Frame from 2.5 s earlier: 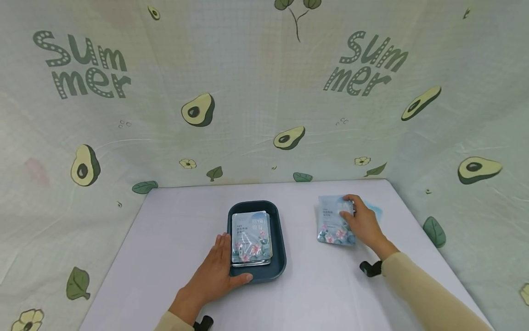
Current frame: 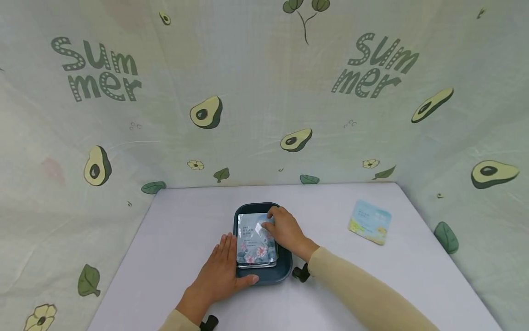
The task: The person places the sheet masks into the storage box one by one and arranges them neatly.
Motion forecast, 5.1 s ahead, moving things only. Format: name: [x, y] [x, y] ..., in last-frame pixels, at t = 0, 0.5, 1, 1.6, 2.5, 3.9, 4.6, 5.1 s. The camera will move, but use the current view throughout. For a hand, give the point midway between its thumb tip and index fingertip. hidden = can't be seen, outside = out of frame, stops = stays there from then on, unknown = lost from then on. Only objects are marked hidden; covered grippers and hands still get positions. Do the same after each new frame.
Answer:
light blue and yellow sheet mask packet: [370, 222] [370, 222] [370, 221] [343, 228] [343, 230] [343, 230] [340, 227] [332, 230]
right hand: [266, 225] [322, 218] [362, 230] [339, 241] [349, 223] [347, 224] [351, 213] [342, 218]

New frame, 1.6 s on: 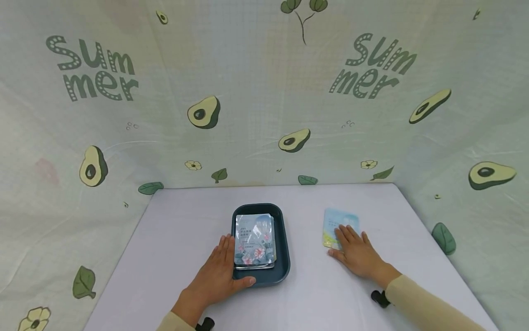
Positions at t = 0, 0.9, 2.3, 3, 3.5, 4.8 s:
light blue and yellow sheet mask packet: [341, 229] [341, 231] [340, 231] [338, 228] [330, 231] [262, 234]
right hand: [337, 242] [347, 224] [345, 225] [349, 214] [341, 219] [270, 220]

